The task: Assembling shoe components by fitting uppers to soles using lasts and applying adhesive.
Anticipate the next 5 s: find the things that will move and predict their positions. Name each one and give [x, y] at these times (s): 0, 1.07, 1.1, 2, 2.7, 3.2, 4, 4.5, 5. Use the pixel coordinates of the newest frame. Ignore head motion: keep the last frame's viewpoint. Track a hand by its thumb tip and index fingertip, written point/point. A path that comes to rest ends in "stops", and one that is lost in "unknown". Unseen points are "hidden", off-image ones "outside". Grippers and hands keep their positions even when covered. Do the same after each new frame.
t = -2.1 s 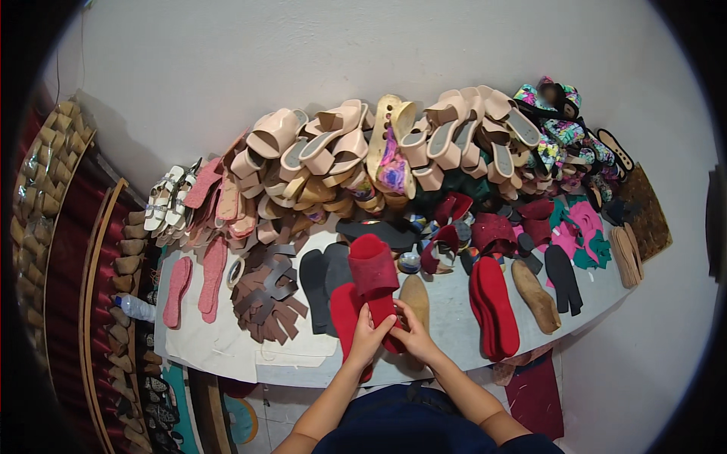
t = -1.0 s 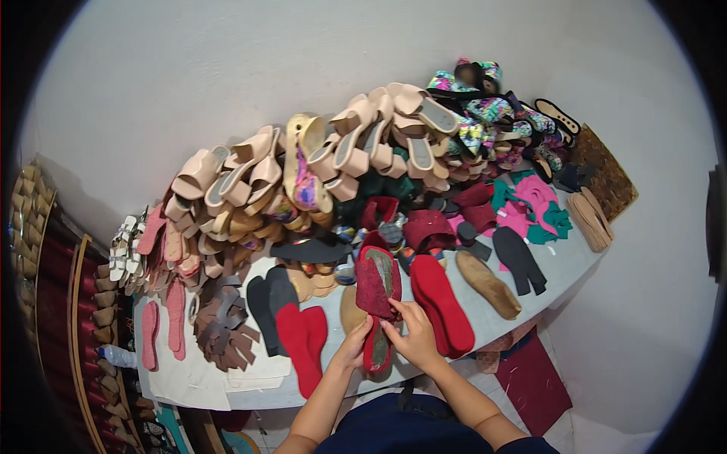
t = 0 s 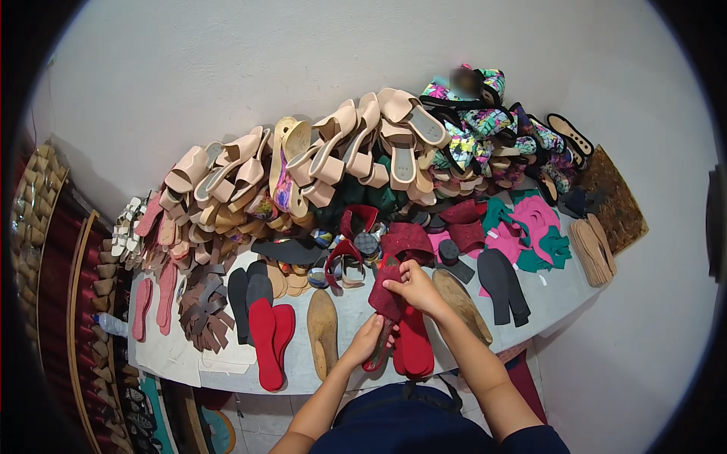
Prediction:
red slide sandal with maroon strap: [385, 309] [385, 313] [386, 312] [394, 310] [387, 310] [386, 308] [384, 304] [393, 298] [401, 301]
left hand: [380, 316]/[393, 320] [377, 316]/[402, 318] [378, 316]/[402, 318] [391, 316]/[407, 330] [390, 311]/[404, 323] [392, 309]/[402, 319] [382, 309]/[399, 318] [393, 306]/[406, 323] [391, 306]/[415, 324]
right hand: [384, 283]/[398, 272] [379, 266]/[378, 255] [379, 266]/[378, 255] [386, 271]/[391, 250] [375, 256]/[381, 238] [354, 249]/[365, 252] [391, 272]/[395, 258] [420, 234]/[423, 223] [481, 270]/[506, 257]

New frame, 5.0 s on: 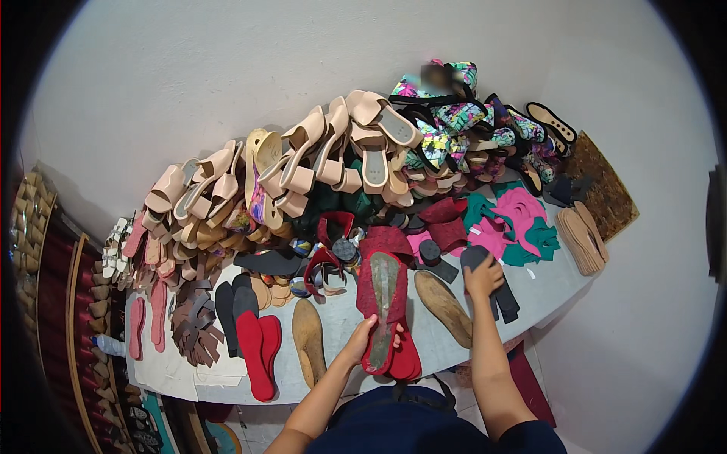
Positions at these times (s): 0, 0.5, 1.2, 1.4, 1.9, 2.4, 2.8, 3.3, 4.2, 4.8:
red slide sandal with maroon strap: [382, 306] [380, 309] [373, 294] [373, 294] [373, 295] [379, 303] [382, 298] [383, 291] [396, 292] [398, 283]
black rubber outsole: [479, 272] [469, 271] [389, 281] [385, 281] [384, 288] [393, 300] [394, 295] [397, 290] [409, 298] [410, 289]
left hand: [372, 313]/[398, 328] [360, 309]/[396, 320] [356, 291]/[386, 286] [359, 291]/[388, 286] [397, 314]/[396, 304] [403, 330]/[405, 315] [408, 330]/[409, 308] [402, 332]/[406, 313] [397, 344]/[408, 320] [390, 336]/[393, 302]
right hand: [466, 268]/[490, 253] [480, 266]/[481, 263] [404, 263]/[400, 254] [400, 264]/[400, 254] [397, 261]/[404, 244] [390, 231]/[395, 235] [389, 222]/[396, 228] [396, 222]/[398, 236] [417, 209]/[410, 239] [431, 210]/[412, 226]

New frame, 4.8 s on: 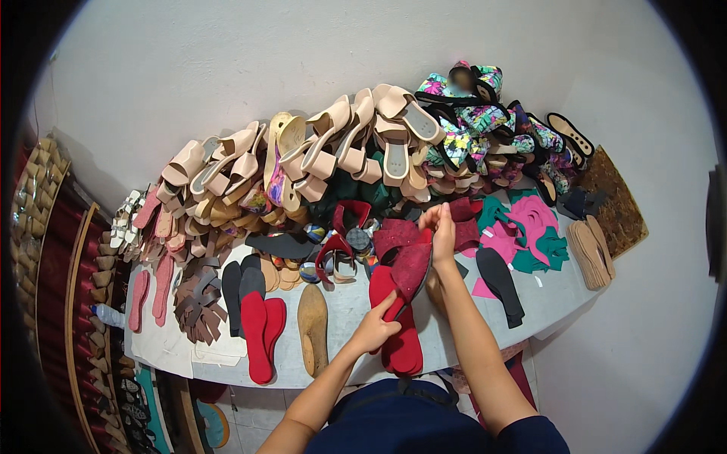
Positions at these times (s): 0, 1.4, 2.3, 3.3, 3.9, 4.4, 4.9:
red slide sandal with maroon strap: [409, 276] [349, 310] [312, 309] [320, 310] [335, 313] [364, 313] [397, 314]
multicolored block heel: [358, 239] [353, 239] [350, 295] [350, 353] [349, 360] stops
stack of red insoles: [396, 323] [396, 323] [396, 323] [396, 323] [394, 320] [396, 321] [427, 323]
left hand: [395, 328]/[401, 295] [345, 328]/[348, 313] [309, 332]/[313, 315] [314, 329]/[320, 312] [334, 334]/[337, 318] [367, 331]/[367, 317] [397, 335]/[396, 319]
right hand: [448, 206]/[427, 221] [358, 248]/[356, 246] [368, 295]/[355, 286] [355, 353]/[373, 345] [388, 338]/[408, 298] [395, 327]/[402, 317] [421, 329]/[423, 316]

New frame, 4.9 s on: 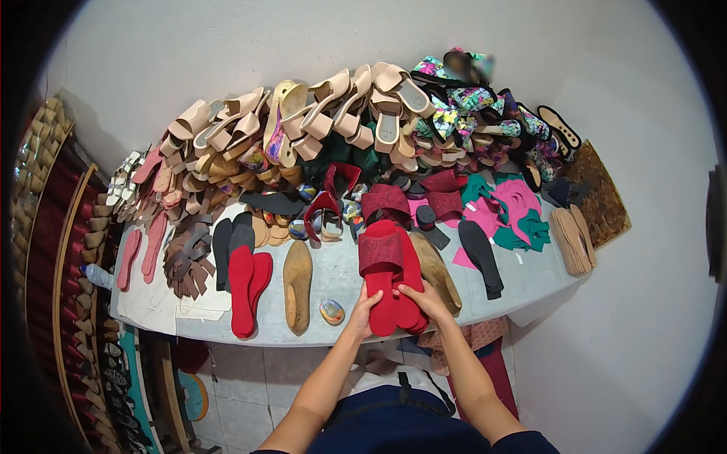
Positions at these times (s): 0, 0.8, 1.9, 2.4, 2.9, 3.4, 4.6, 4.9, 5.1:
red slide sandal with maroon strap: [381, 272] [329, 272] [348, 312] [338, 280] [345, 289] stops
left hand: [380, 292]/[380, 278] [328, 287]/[334, 283] [322, 333]/[327, 327] [330, 310]/[329, 303] [336, 314]/[332, 309] [330, 322]/[328, 316] [331, 330]/[328, 314] stops
right hand: [403, 288]/[406, 279] [341, 234]/[335, 232] [374, 295]/[375, 291] [357, 247]/[352, 248] [360, 256]/[361, 260] [361, 298]/[360, 290] [343, 330]/[350, 311] stops

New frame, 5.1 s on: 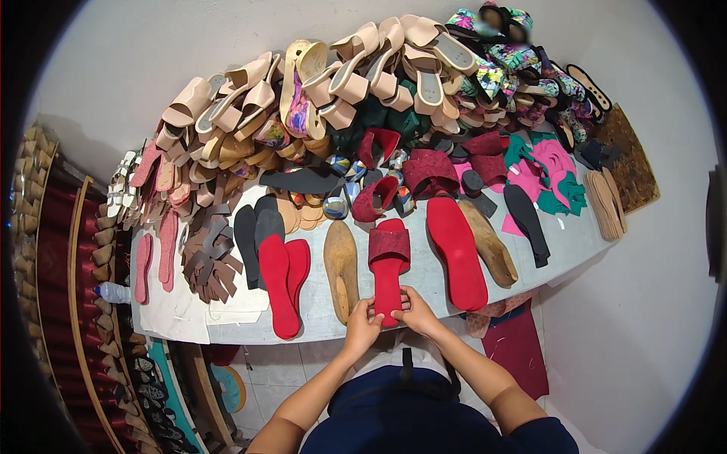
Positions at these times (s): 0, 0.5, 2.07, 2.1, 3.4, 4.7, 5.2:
red slide sandal with maroon strap: [389, 270] [388, 270] [374, 307] [369, 311] [134, 448] [117, 453] outside
left hand: [380, 315]/[374, 301] [384, 317]/[381, 307] [386, 352]/[383, 335] [384, 355]/[380, 338] [157, 451]/[160, 445] outside outside
right hand: [392, 314]/[398, 289] [399, 311]/[400, 300] [409, 245]/[384, 248] [403, 247]/[378, 251] [127, 428]/[130, 436] [117, 444]/[116, 443] [118, 445]/[118, 444]

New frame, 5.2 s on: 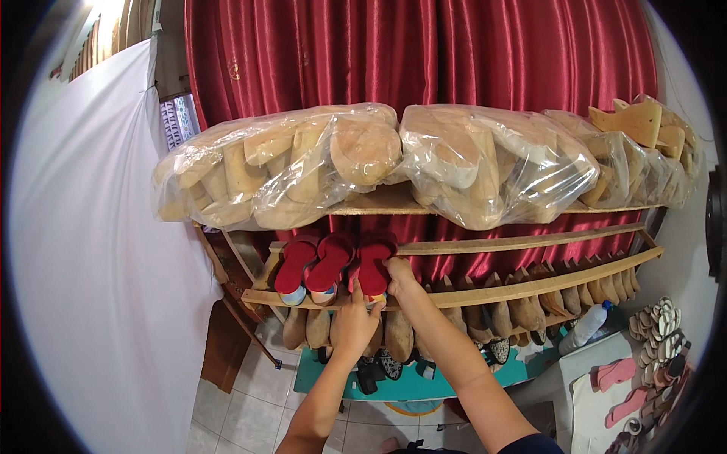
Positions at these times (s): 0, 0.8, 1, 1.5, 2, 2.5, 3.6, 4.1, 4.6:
left hand: [382, 305]/[354, 277] [388, 351]/[385, 336] [439, 381]/[440, 368] outside unknown
right hand: [381, 258]/[380, 255] [422, 322]/[415, 310] [447, 378]/[448, 371] outside unknown

